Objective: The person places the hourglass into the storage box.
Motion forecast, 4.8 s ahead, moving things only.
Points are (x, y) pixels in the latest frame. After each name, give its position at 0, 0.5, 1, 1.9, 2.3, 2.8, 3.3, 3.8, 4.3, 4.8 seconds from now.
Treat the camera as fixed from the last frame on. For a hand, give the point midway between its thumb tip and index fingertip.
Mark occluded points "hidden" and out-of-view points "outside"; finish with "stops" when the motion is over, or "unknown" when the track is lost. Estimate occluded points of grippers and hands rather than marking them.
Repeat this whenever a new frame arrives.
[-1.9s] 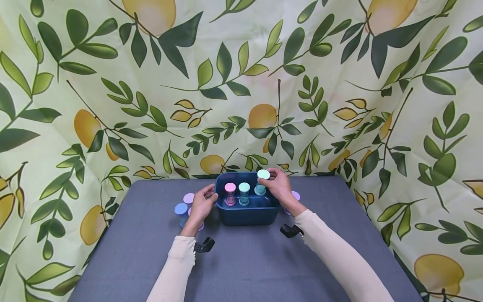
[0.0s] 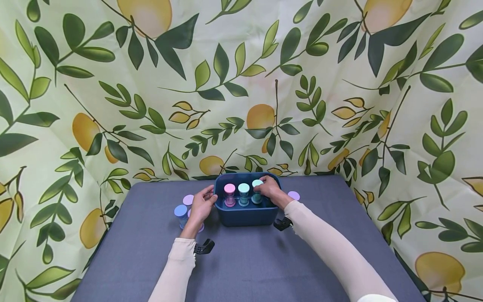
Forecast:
right hand: (259, 187) (258, 189) (258, 191) (263, 181) (270, 174) (288, 177) (301, 184) (303, 190) (301, 194) (298, 198)

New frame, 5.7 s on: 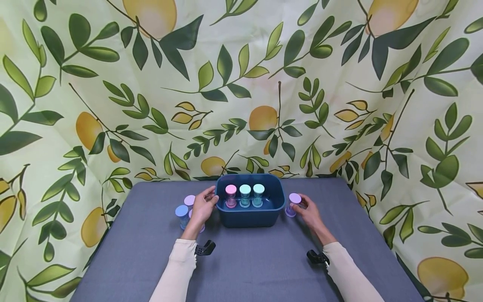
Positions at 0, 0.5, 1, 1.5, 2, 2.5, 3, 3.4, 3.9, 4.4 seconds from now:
purple hourglass: (293, 205) (297, 201) (299, 195) (298, 188) (290, 183) (276, 183) (263, 187) (254, 191) (245, 194) (238, 199)
right hand: (297, 201) (302, 197) (305, 190) (304, 182) (296, 177) (281, 177) (267, 182) (257, 186) (246, 192) (238, 197)

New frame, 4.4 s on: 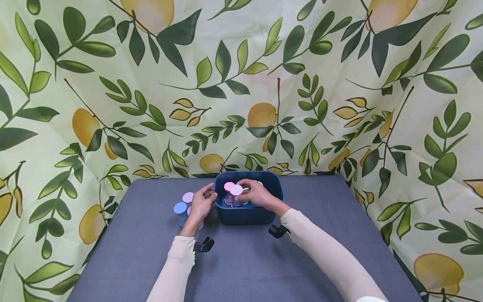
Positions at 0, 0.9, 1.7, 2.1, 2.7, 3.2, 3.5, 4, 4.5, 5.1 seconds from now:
purple hourglass: (236, 196) (229, 201) stops
right hand: (237, 195) (229, 202) (229, 206) (230, 206) (236, 190) (255, 178) (269, 174) (286, 179) (289, 183) (284, 187)

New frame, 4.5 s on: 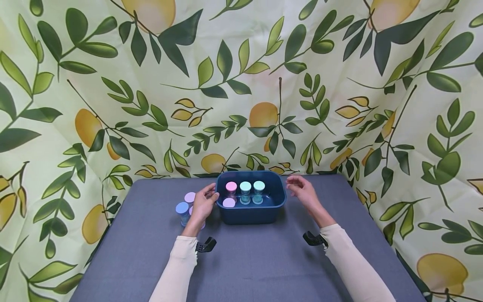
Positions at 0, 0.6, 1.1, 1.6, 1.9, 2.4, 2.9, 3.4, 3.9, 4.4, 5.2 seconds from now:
blue hourglass: (183, 213) (183, 213) (183, 213) (183, 213) (183, 213) (183, 213) (183, 213) (185, 214) (185, 214) (182, 216) (167, 219)
left hand: (218, 189) (218, 189) (218, 190) (210, 189) (195, 195) (178, 206) (179, 208) (182, 210) (184, 211) (181, 213) (164, 215)

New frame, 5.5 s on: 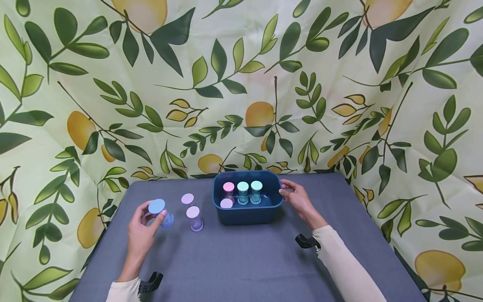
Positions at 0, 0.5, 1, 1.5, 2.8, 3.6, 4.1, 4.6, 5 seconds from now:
blue hourglass: (162, 213) (180, 196) (207, 189) (224, 186) (255, 192) (261, 197) (265, 198) (270, 202) (270, 204)
left hand: (160, 209) (181, 192) (210, 184) (227, 181) (259, 188) (266, 196) (270, 201) (272, 204) (271, 206)

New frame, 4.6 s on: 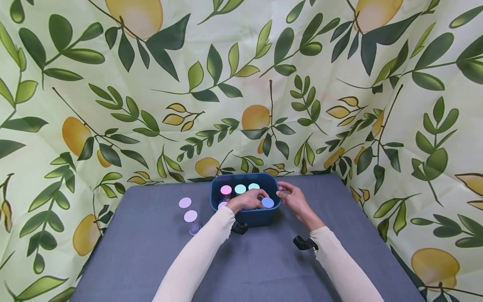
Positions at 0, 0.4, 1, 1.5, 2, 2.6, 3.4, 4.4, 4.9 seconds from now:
left hand: (270, 206) (268, 208) (268, 207) (265, 201) (253, 200) (223, 203) (186, 209) (190, 219) (192, 220)

